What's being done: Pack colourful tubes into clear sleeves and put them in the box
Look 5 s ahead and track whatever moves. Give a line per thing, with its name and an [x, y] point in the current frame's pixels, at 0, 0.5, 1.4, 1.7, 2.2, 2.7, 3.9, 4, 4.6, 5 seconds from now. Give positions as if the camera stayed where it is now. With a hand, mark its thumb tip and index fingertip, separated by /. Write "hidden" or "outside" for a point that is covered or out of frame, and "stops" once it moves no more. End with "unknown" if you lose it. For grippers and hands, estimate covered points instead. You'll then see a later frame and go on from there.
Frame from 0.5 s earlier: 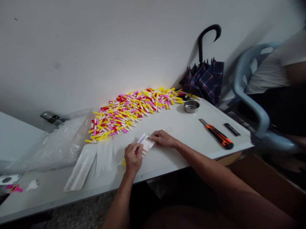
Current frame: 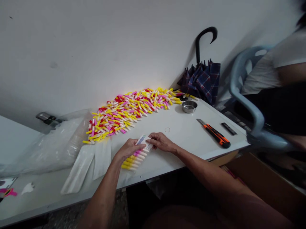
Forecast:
clear sleeve filled with colourful tubes: [134, 160] [135, 160] [300, 161] [246, 191] [256, 173] [262, 176] [267, 209] [253, 203] [223, 190] [219, 214]
white printed card: [144, 144] [165, 125] stops
left hand: [146, 145]/[143, 149] [140, 141]/[138, 147] [174, 146]/[173, 145] [173, 149]/[172, 148] [173, 150]/[171, 149] [173, 151]/[171, 150] [272, 184]/[264, 178] [260, 181]/[251, 177] [224, 165]/[219, 164] [218, 185]/[216, 185]
right hand: [147, 141]/[148, 143] [175, 116]/[177, 116] outside [261, 176]/[259, 183] [268, 175]/[264, 181] [275, 177]/[271, 185] outside/[297, 183] outside/[281, 177] [239, 168]/[232, 172] [224, 187]/[223, 194]

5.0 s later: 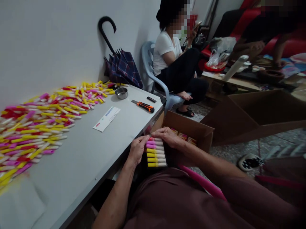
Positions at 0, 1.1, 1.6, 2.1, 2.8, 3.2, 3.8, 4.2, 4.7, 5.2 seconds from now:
clear sleeve filled with colourful tubes: [156, 153] [137, 130] [131, 133] [127, 130] [121, 138] [117, 137] [110, 142] [110, 148] [117, 148] [118, 148]
left hand: [150, 136]/[152, 138] [119, 130]/[126, 133] [131, 147]/[133, 147] [127, 146]/[132, 154] [109, 121]/[115, 121] [103, 122]/[109, 124] [93, 126]/[101, 127] [100, 133]/[102, 130] [108, 134]/[107, 136] [115, 139]/[111, 134]
right hand: [152, 135]/[155, 140] [150, 117]/[149, 124] [139, 111]/[140, 118] [134, 109]/[135, 114] [107, 115]/[115, 124] [100, 113]/[109, 123] [100, 123]/[105, 128] [106, 129]/[103, 131] [122, 130]/[119, 134] [124, 127]/[118, 130]

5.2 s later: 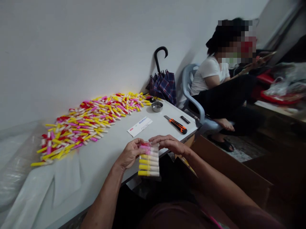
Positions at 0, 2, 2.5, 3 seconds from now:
clear sleeve filled with colourful tubes: [149, 160] [157, 128] stops
right hand: [159, 142]/[152, 143] [160, 131]/[159, 128] [160, 131]/[160, 128] [163, 129]/[160, 128]

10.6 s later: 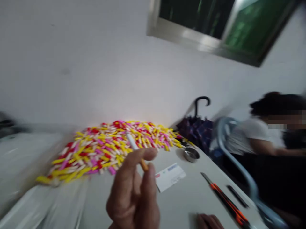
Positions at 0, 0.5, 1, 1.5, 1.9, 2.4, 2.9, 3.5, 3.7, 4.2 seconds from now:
cigarette: [137, 151] [153, 223] outside hidden hidden hidden hidden hidden hidden hidden
empty clear plastic sleeve: hidden hidden hidden [66, 227] [66, 227] outside outside [139, 227] stops

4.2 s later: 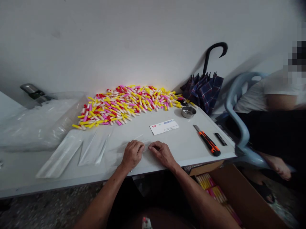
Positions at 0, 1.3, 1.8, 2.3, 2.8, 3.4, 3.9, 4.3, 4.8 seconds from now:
white printed card: [164, 127] [164, 127] [164, 127] [164, 126] [168, 132] [165, 139] [163, 139] [164, 139] [165, 139]
empty clear plastic sleeve: [134, 146] [128, 149] stops
left hand: [144, 146]/[144, 148] [144, 147]/[146, 148] [141, 145]/[142, 145] [140, 145]/[141, 144] [139, 144]/[140, 144] [139, 144]/[140, 144] stops
right hand: [150, 147]/[149, 149] [152, 155]/[149, 154] [169, 123]/[179, 120] [168, 123]/[175, 121] [179, 129]/[183, 128] [176, 134]/[179, 132] [173, 135]/[175, 135] stops

